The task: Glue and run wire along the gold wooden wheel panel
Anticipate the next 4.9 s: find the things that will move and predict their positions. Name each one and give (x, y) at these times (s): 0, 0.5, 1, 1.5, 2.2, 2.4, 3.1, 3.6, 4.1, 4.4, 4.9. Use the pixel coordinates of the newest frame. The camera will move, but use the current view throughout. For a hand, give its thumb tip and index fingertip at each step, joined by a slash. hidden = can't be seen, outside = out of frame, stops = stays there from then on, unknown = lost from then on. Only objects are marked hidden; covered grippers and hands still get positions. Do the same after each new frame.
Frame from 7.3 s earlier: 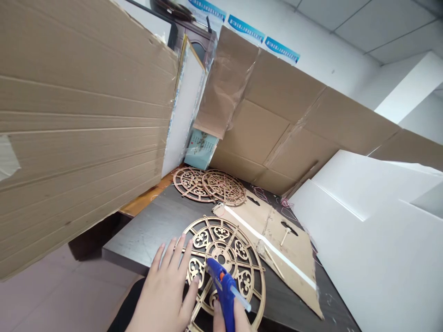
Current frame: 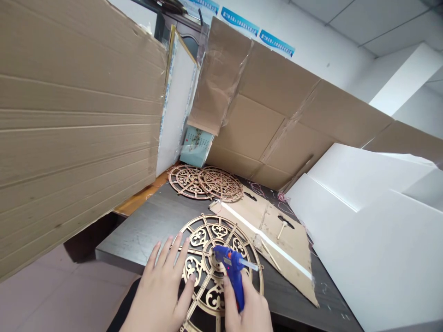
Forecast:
blue hot glue gun: hidden (242, 265) (235, 251) (240, 248) (255, 265) (255, 268) (254, 273) (253, 268) (254, 268) (249, 262) (249, 262)

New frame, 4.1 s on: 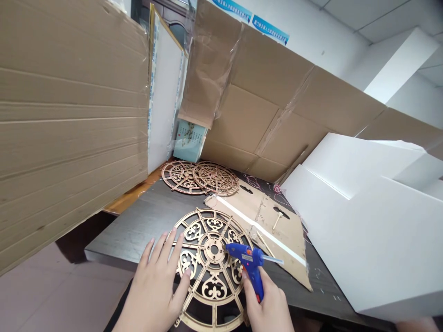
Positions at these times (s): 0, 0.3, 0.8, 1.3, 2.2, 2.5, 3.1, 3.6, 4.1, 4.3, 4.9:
blue hot glue gun: (249, 259) (244, 254) (244, 253) (244, 254) (244, 246) (244, 245) (243, 246) (242, 242) (242, 239) (235, 238) (230, 238)
right hand: (247, 273)/(244, 267) (243, 267)/(240, 261) (243, 269)/(241, 261) (242, 268)/(240, 260) (242, 260)/(241, 257) (242, 258)/(242, 252) (242, 259)/(238, 256) (239, 252)/(235, 256) (237, 249)/(232, 255) (232, 249)/(228, 252) (230, 251)/(224, 248)

